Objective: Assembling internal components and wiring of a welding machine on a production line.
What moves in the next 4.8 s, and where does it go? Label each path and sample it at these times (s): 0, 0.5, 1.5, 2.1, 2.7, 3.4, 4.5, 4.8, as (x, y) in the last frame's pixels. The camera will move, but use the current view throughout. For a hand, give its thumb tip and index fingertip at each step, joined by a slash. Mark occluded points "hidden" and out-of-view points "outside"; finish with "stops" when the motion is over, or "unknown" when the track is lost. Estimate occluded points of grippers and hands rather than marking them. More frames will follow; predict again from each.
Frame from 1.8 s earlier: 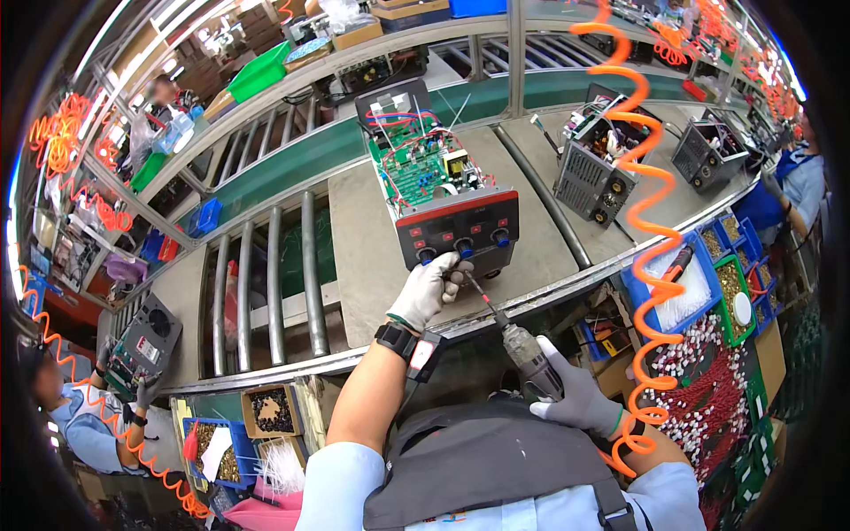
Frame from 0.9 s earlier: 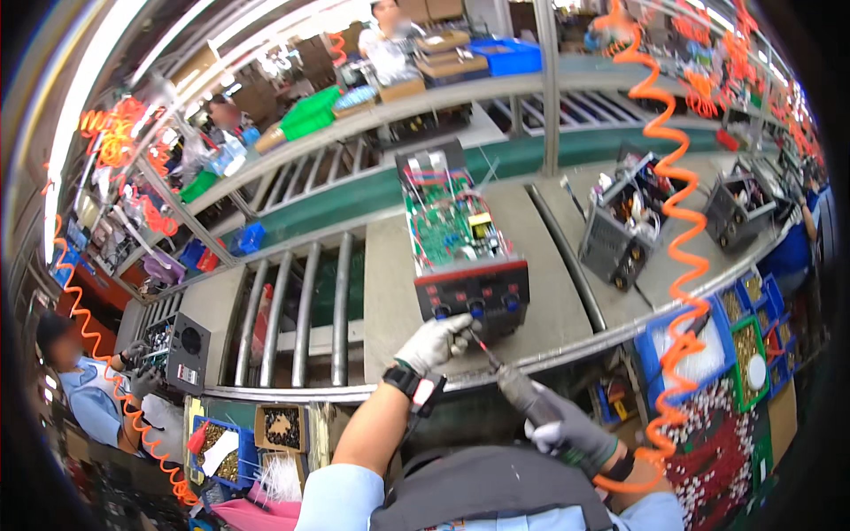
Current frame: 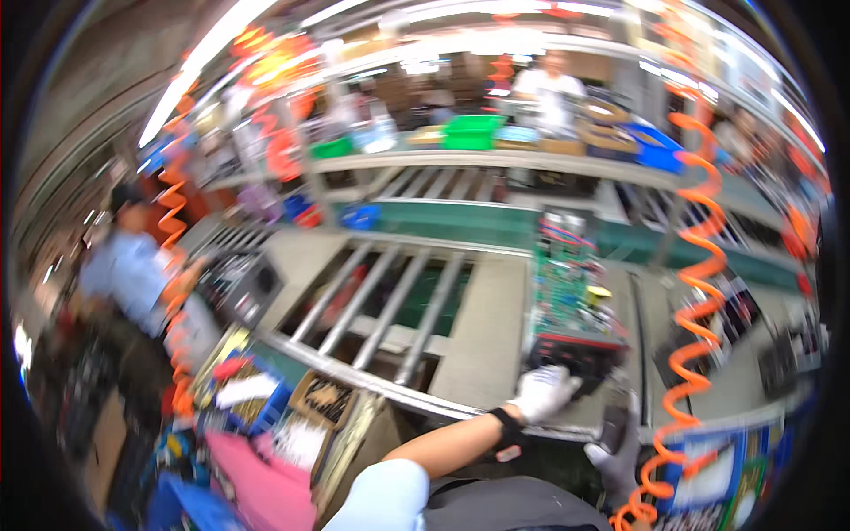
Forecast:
grey pneumatic screwdriver: (614, 419) (637, 392) (584, 463) (586, 456) (586, 454) (521, 475) (526, 470) (531, 471)
left hand: (578, 381)/(559, 388) (585, 322)/(584, 318) (571, 343)/(563, 314) (563, 343)/(556, 313) (564, 346)/(559, 317) (465, 390)/(472, 392) (492, 381)/(496, 388) (506, 385)/(508, 392)
right hand: (591, 446)/(633, 391) (618, 419)/(650, 374) (561, 497)/(603, 457) (566, 488)/(604, 448) (576, 468)/(582, 447) (508, 501)/(525, 467) (514, 501)/(538, 455) (516, 502)/(540, 460)

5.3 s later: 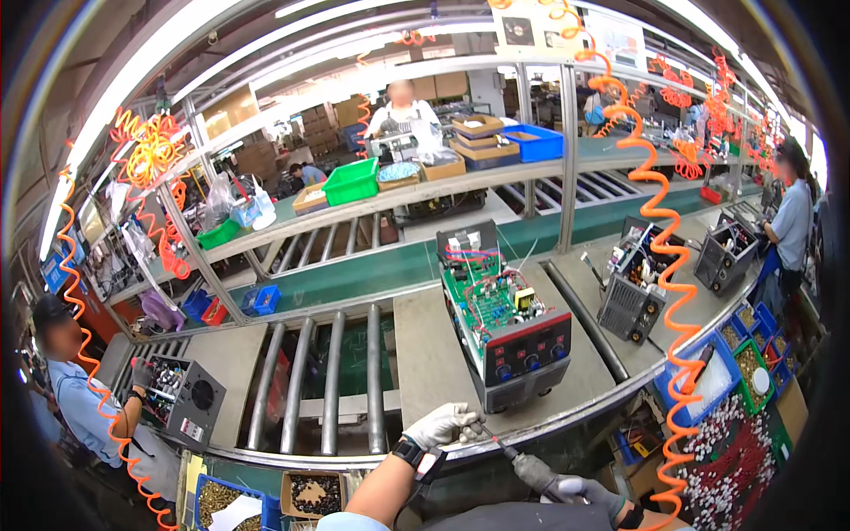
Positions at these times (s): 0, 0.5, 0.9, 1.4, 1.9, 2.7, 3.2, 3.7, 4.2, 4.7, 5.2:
grey pneumatic screwdriver: (542, 477) (530, 486) (533, 465) (524, 455) (517, 458) (566, 444) (607, 192) (537, 133) hidden hidden hidden
welding machine with red-trimmed panel and blue knobs: (502, 319) (502, 319) (502, 319) (502, 319) (502, 319) (502, 319) (499, 305) (489, 316) (492, 333) (477, 336) (426, 355)
left hand: (474, 413)/(480, 419) (477, 423)/(481, 429) (503, 407)/(514, 411) (501, 397)/(508, 398) (487, 402)/(485, 387) (526, 460)/(534, 447) (512, 344)/(505, 330) (502, 359)/(500, 358) (500, 363)/(450, 361) (426, 384)/(407, 370) (330, 373)/(342, 373)
right hand: (554, 487)/(534, 475) (533, 509)/(527, 480) (522, 495)/(540, 453) (518, 480)/(525, 445) (508, 480)/(516, 447) (606, 442)/(587, 418) (623, 190)/(615, 180) (536, 135)/(535, 131) (569, 329)/(549, 347) (509, 393)/(491, 402) (533, 268)/(528, 258)

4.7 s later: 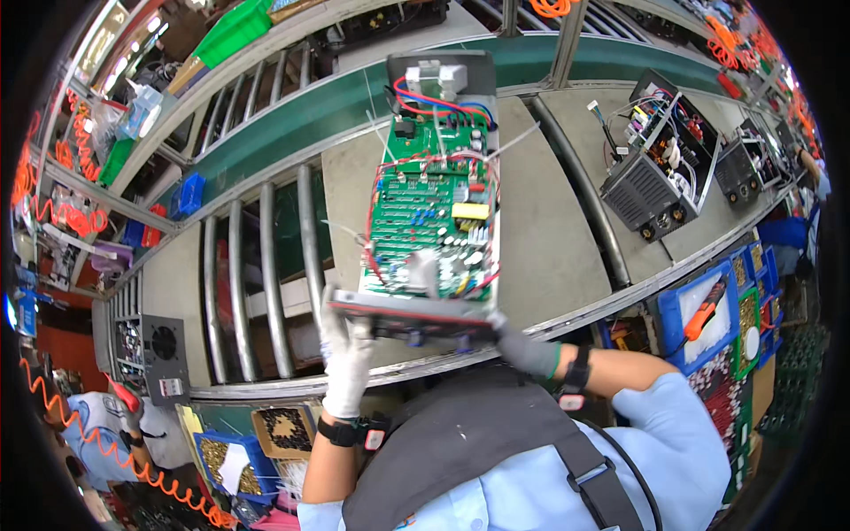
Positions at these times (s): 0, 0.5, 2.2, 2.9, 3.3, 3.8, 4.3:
welding machine with red-trimmed panel and blue knobs: (432, 212) (366, 241) (420, 199) (408, 230) (401, 228) (406, 253) (406, 253)
left hand: (359, 319)/(334, 293) (244, 320)/(265, 300) (318, 232)/(321, 223) (293, 299)/(273, 286) (278, 249)/(277, 249) (273, 272)/(274, 269) (271, 275)/(271, 275)
right hand: (477, 313)/(454, 314) (517, 130)/(508, 108) (531, 289)/(558, 258) (552, 199)/(549, 170) (512, 193)/(507, 176) (679, 301)/(679, 299) (684, 304)/(684, 304)

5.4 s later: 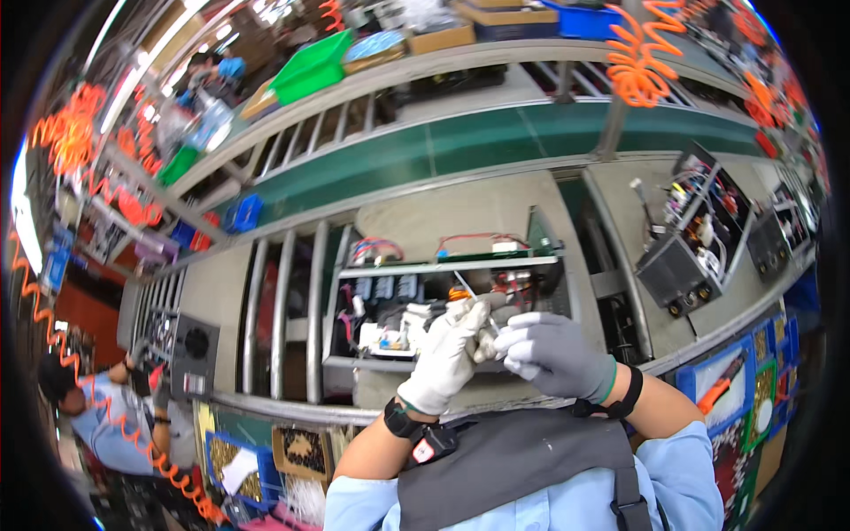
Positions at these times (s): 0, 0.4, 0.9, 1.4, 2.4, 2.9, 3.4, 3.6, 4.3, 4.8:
white cable tie: (478, 303) (463, 291) hidden hidden (525, 316) (523, 315) (526, 312) (520, 307) (525, 312) (525, 312)
left hand: (477, 302)/(499, 299) (358, 319)/(364, 303) (445, 293)/(444, 291) (493, 305)/(497, 305) (519, 302)/(513, 313) (515, 301)/(510, 310) (521, 303)/(511, 305) (525, 316)/(503, 305) (500, 281)/(507, 234) (498, 290)/(504, 242)
right hand: (511, 360)/(508, 357) (483, 295)/(479, 295) (548, 316)/(547, 310) (531, 322)/(528, 310) (538, 310)/(541, 306) (536, 310)/(540, 305) (538, 312)/(543, 306) (533, 294)/(534, 294) (548, 278)/(552, 232) (547, 288)/(548, 242)

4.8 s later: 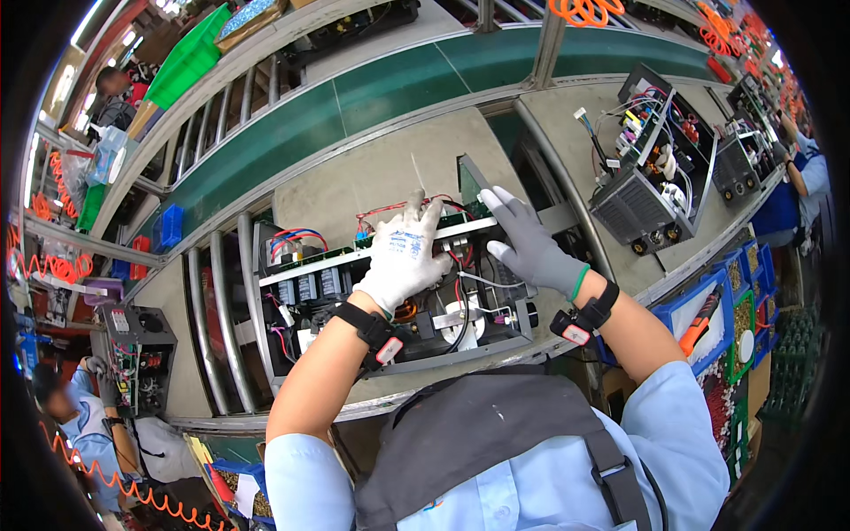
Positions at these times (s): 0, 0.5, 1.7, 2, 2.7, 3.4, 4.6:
welding machine with red-trimmed panel and blue knobs: (392, 295) (397, 287) (317, 319) (228, 339) stops
open grey welding machine without control panel: (653, 162) (653, 162) (653, 162) (653, 162) (648, 168) (560, 187) (458, 256)
grey conveyor pallet board: (405, 252) (405, 252) (377, 275) (334, 299) (299, 299) (259, 298) (259, 298)
grey conveyor pallet board: (631, 183) (631, 183) (631, 183) (631, 183) (633, 198) (553, 221) (460, 233)
left hand: (437, 256)/(434, 200) (418, 265)/(408, 208) (381, 410)/(375, 398) (490, 415)/(490, 398) (640, 236)/(654, 201) (532, 303)/(534, 274) (412, 279)/(369, 222)
right hand: (494, 245)/(487, 192) (515, 332)/(522, 244) (425, 317)/(434, 278) (461, 372)/(460, 355) (573, 284)/(583, 285) (538, 324)/(544, 321) (434, 252)/(387, 195)

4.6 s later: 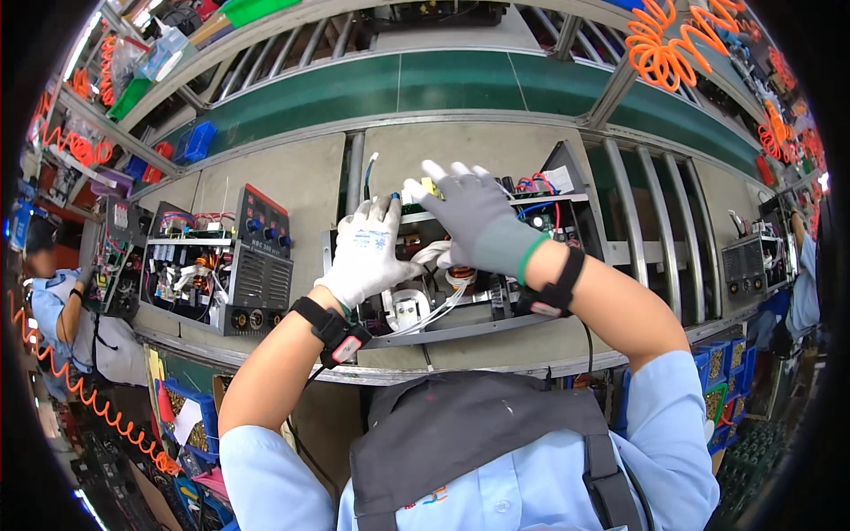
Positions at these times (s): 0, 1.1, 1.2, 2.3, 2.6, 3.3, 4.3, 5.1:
open grey welding machine without control panel: (465, 259) (459, 271) (454, 268) (458, 279) stops
left hand: (416, 266)/(393, 200) (479, 335)/(463, 323) (472, 332)/(456, 319) (403, 275)/(393, 272) (396, 283)/(384, 284) (391, 280)/(388, 279) (321, 320)/(328, 311) (325, 311)/(328, 300)
right hand: (445, 248)/(419, 179) (586, 279)/(598, 242) (586, 284)/(600, 247) (449, 230)/(449, 209) (437, 238)/(442, 237) (418, 254)/(428, 248) (390, 227)/(383, 235) (382, 230)/(376, 237)

